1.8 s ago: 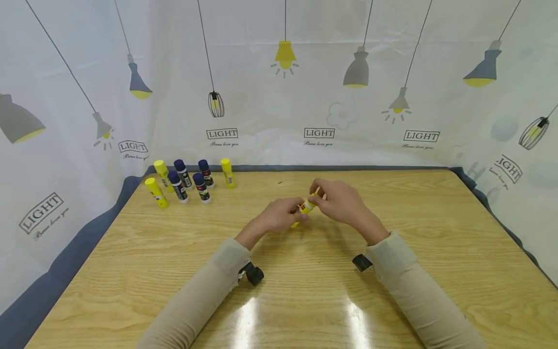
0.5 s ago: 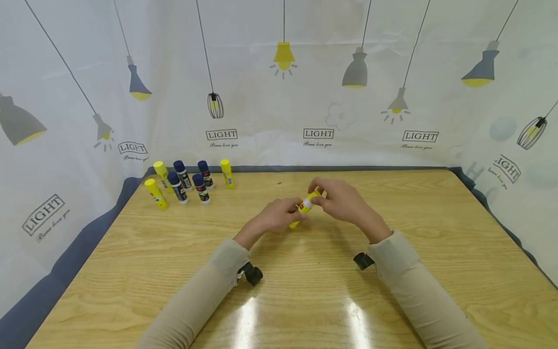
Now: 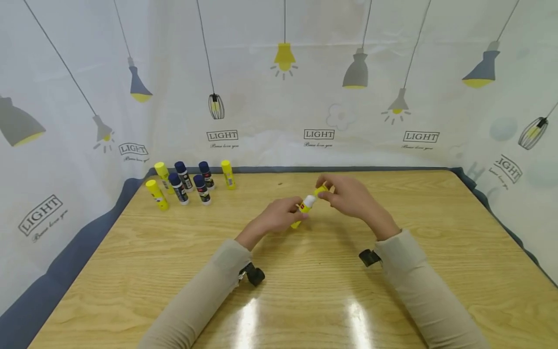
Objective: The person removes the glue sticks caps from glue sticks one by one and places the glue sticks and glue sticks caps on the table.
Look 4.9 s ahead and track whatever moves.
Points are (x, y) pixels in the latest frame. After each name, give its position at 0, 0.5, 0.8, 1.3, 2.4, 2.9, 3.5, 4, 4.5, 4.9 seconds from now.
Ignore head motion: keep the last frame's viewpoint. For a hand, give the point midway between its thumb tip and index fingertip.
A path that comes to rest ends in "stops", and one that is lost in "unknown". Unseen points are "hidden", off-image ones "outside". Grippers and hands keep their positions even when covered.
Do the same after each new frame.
yellow glue stick: (303, 210) (301, 205) (304, 196) (309, 184) (278, 176) stops
yellow glue stick cap: (321, 191) (330, 185) (336, 182) (340, 181) (340, 180) (343, 175) (345, 170) (353, 171) (354, 173) (353, 176)
left hand: (305, 212) (306, 203) (309, 191) (313, 180) (282, 175) (279, 179) (259, 181) (232, 179) (226, 174) (229, 172)
right hand: (315, 191) (324, 185) (329, 183) (332, 181) (333, 181) (335, 176) (340, 172) (348, 172) stops

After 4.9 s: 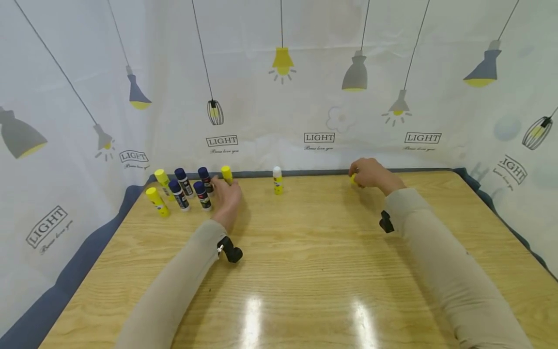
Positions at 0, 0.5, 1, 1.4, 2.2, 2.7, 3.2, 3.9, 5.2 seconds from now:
yellow glue stick cap: (354, 179) (343, 185) stops
yellow glue stick: (228, 177) (228, 177) (232, 179) (240, 181) (270, 197) (289, 212) (298, 220) (303, 221) (305, 225)
left hand: (229, 176) (234, 175) (238, 176) (245, 177) (277, 193) (296, 210) (304, 219) (308, 223) (310, 226)
right hand: (351, 178) (339, 184) (339, 186) (344, 184) (332, 189) (321, 195) (314, 200) (312, 203) (309, 218)

